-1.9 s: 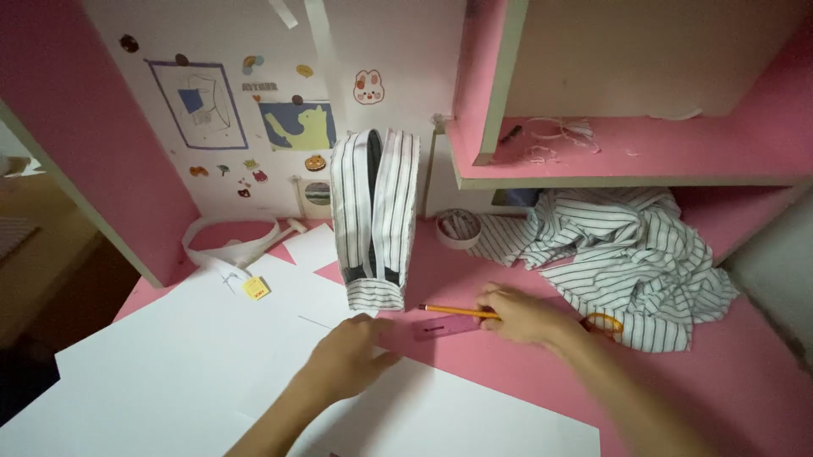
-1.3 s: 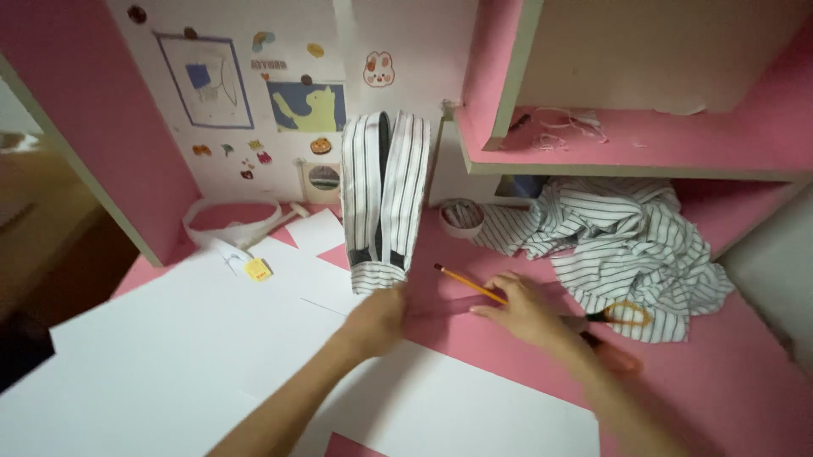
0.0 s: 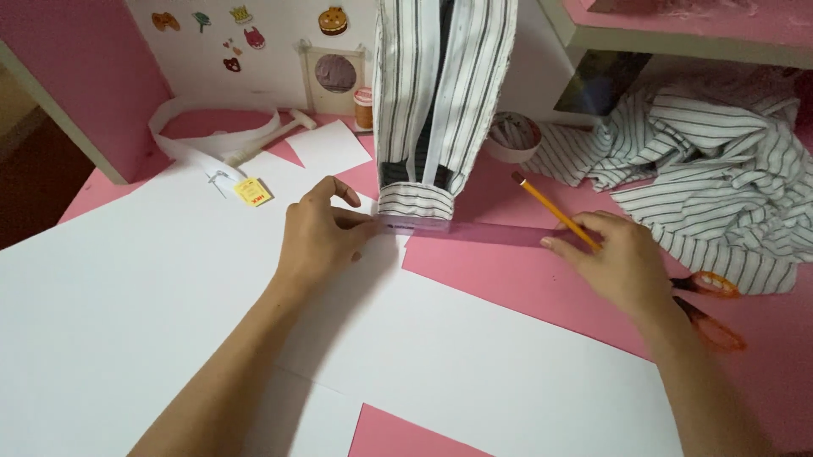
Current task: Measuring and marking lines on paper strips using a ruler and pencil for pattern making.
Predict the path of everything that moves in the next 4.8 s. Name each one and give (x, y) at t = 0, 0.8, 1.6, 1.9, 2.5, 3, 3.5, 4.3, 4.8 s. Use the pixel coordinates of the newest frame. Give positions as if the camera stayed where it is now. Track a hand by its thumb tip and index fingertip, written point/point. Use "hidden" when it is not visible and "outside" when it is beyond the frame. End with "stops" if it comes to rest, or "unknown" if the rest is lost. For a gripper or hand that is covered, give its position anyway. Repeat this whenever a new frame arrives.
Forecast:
translucent purple ruler: (489, 234) (488, 232) (492, 232) (487, 240) (538, 350) (585, 417) (639, 390) (687, 365) (676, 354)
orange pencil: (563, 217) (561, 214) (556, 219) (561, 229) (665, 346) (648, 290) (650, 253) (763, 248) (771, 266)
left hand: (380, 224)/(352, 214) (377, 228)/(361, 208) (377, 230)/(367, 205) (368, 226)/(361, 196) (471, 187)/(448, 178) (583, 266)/(583, 245) (639, 320)/(613, 267) (687, 327)/(639, 257) (679, 338)/(632, 260)
right hand: (545, 241)/(562, 233) (550, 244)/(558, 231) (548, 248)/(561, 231) (555, 262)/(563, 245) (654, 376)/(678, 395) (629, 307)/(680, 334) (648, 282)/(651, 294) (689, 231)/(680, 253) (663, 240)/(678, 263)

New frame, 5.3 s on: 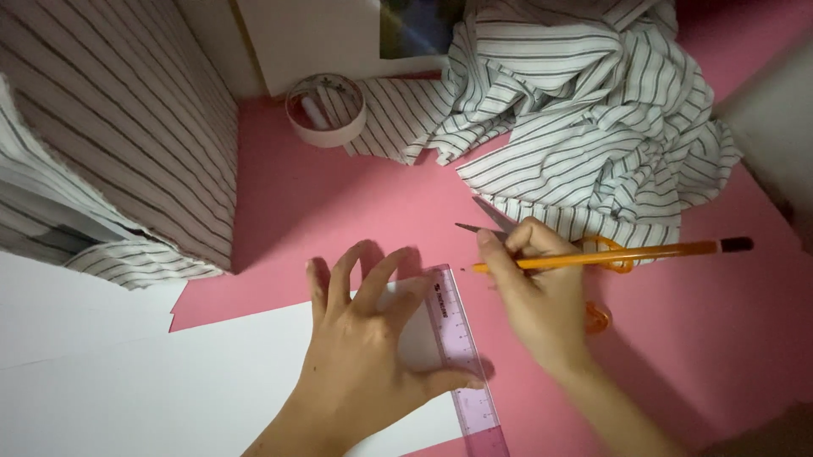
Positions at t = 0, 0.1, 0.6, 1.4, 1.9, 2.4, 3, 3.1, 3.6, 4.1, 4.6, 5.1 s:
translucent purple ruler: (478, 419) (477, 421) (478, 423) (479, 438) (479, 442) (480, 441) (478, 449) (477, 450) outside outside outside outside
orange pencil: (607, 256) (608, 264) (622, 275) (617, 326) (604, 327) (589, 322) (641, 318) (645, 318) (642, 352) outside outside (424, 336)
white paper strip: (241, 404) (241, 404) (241, 404) (241, 404) (241, 404) (241, 404) (241, 404) (241, 404) (241, 404) (207, 418) (310, 383) (344, 374)
left hand: (489, 383)/(432, 282) (488, 383)/(432, 284) (488, 401)/(435, 280) (488, 415)/(431, 291) (485, 416)/(432, 291) (483, 414)/(434, 289) (486, 415)/(435, 285) (482, 411)/(429, 264) (415, 450)/(376, 288) outside/(167, 332) outside/(249, 323) outside/(250, 307)
right hand: (484, 236)/(506, 273) (488, 229)/(491, 255) (487, 232)/(496, 246) (486, 326)/(525, 361) (481, 334)/(520, 367) (478, 335)/(515, 367) (507, 303)/(539, 343) (510, 296)/(528, 333) (516, 290)/(501, 323) (367, 452)/(349, 413) outside/(429, 378) (305, 286)/(311, 318)

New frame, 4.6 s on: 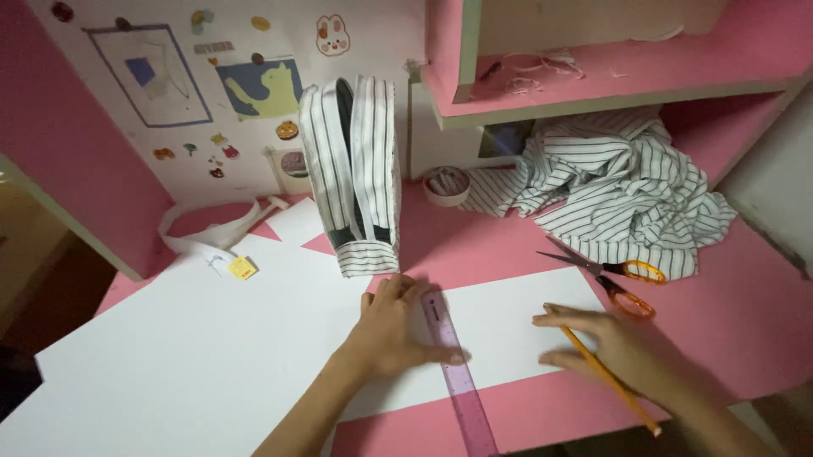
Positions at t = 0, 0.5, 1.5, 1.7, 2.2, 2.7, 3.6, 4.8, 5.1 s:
translucent purple ruler: (462, 391) (455, 374) (449, 347) (448, 348) (448, 351) (448, 355) (449, 358) (442, 357) (439, 353)
orange pencil: (605, 373) (536, 290) (547, 266) (552, 268) (545, 271) (541, 273) (520, 300) (525, 307) (501, 330)
white paper strip: (451, 340) (472, 331) (472, 331) (472, 331) (472, 331) (472, 331) (472, 331) (472, 331) (475, 340)
left hand: (464, 364)/(433, 283) (457, 356)/(427, 279) (456, 352)/(431, 276) (456, 352)/(431, 274) (454, 366)/(427, 273) (452, 370)/(427, 273) (452, 368)/(428, 276) (439, 354)/(416, 277) (442, 353)/(429, 268)
right hand: (544, 365)/(537, 323) (462, 266)/(464, 285) (482, 247)/(482, 266) (482, 250)/(486, 270) (469, 261)/(478, 280) (456, 294)/(482, 305) (452, 327)/(480, 323) (457, 294)/(470, 286) (455, 333)/(475, 304)

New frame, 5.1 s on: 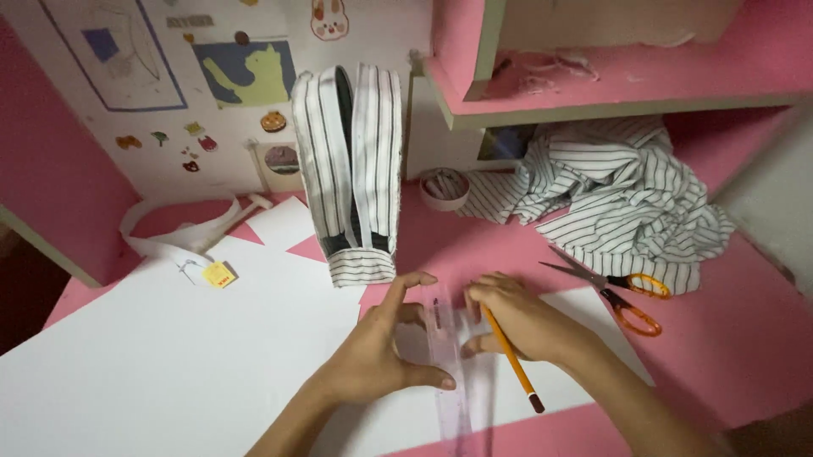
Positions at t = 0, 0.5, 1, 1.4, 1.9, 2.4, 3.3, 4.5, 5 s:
translucent purple ruler: (451, 387) (459, 416) (466, 371) (428, 391) (410, 396) (387, 397) (431, 408) (548, 366) (553, 365)
orange pencil: (511, 355) (641, 357) (658, 413) (599, 396) (547, 412) outside (596, 381) (619, 271) (621, 274)
white paper strip: (480, 364) (548, 406) (567, 364) (517, 376) (512, 363) (583, 450) (424, 382) (406, 342) (406, 342)
left hand: (454, 387)/(438, 289) (454, 379)/(446, 301) (442, 303)/(416, 228) (396, 308)/(367, 230) (357, 287)/(319, 209) (325, 285)/(282, 208) (404, 315)/(377, 241) (552, 381)/(518, 289) (558, 382)/(521, 291)
right hand: (461, 357)/(482, 326) (549, 367)/(591, 339) (591, 357)/(622, 375) (560, 347)/(562, 332) (508, 385)/(546, 369) outside (543, 329)/(540, 321) (563, 240)/(542, 254) (550, 246)/(539, 262)

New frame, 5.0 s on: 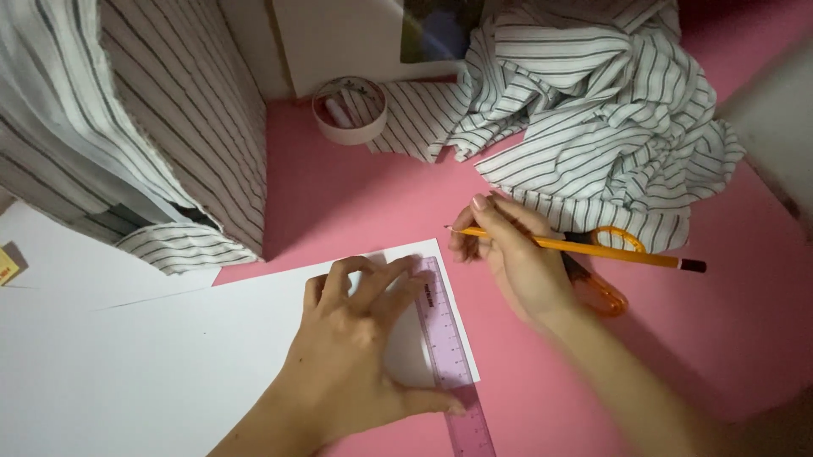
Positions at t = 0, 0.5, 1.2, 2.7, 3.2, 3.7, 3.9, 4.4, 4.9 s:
translucent purple ruler: (460, 391) (462, 411) (467, 426) (466, 422) (462, 424) (463, 422) (462, 422) stops
orange pencil: (574, 248) (571, 250) (574, 251) (560, 235) (561, 234) (560, 234) (559, 232) (558, 234) (573, 268)
left hand: (465, 414)/(426, 278) (464, 419)/(422, 292) (464, 433)/(430, 317) stops
right hand: (475, 204)/(459, 227) (474, 205)/(455, 234) (474, 209)/(457, 235) (445, 261)/(485, 282) (443, 260)/(481, 282) (445, 259)/(483, 282) (447, 260)/(482, 280) (444, 261)/(481, 282) (463, 220)/(438, 249)

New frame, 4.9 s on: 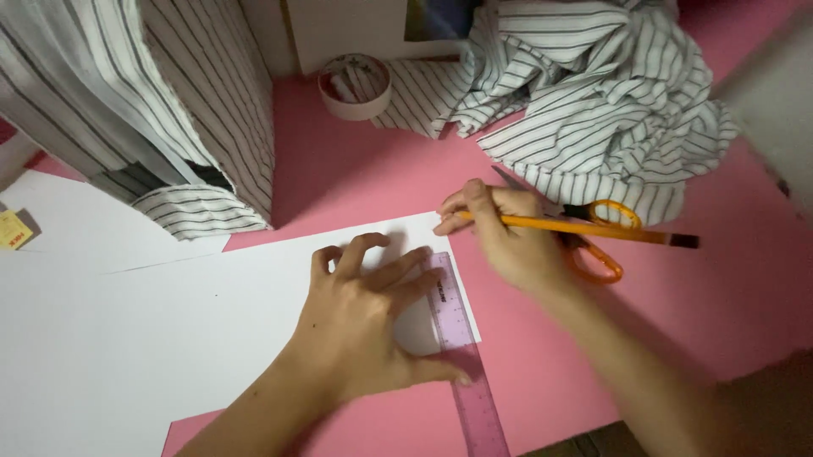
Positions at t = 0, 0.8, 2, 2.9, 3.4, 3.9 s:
translucent purple ruler: (470, 378) (208, 445) (272, 439) stops
orange pencil: (574, 228) (551, 255) (588, 223) (380, 253) (360, 247) (360, 245)
left hand: (470, 384)/(435, 276) (203, 443)/(196, 307) outside/(244, 323) stops
right hand: (470, 183)/(444, 215) (448, 206)/(440, 223) (488, 169)/(475, 200) (259, 271)/(292, 280) (258, 274)/(297, 295) (266, 272)/(300, 293)

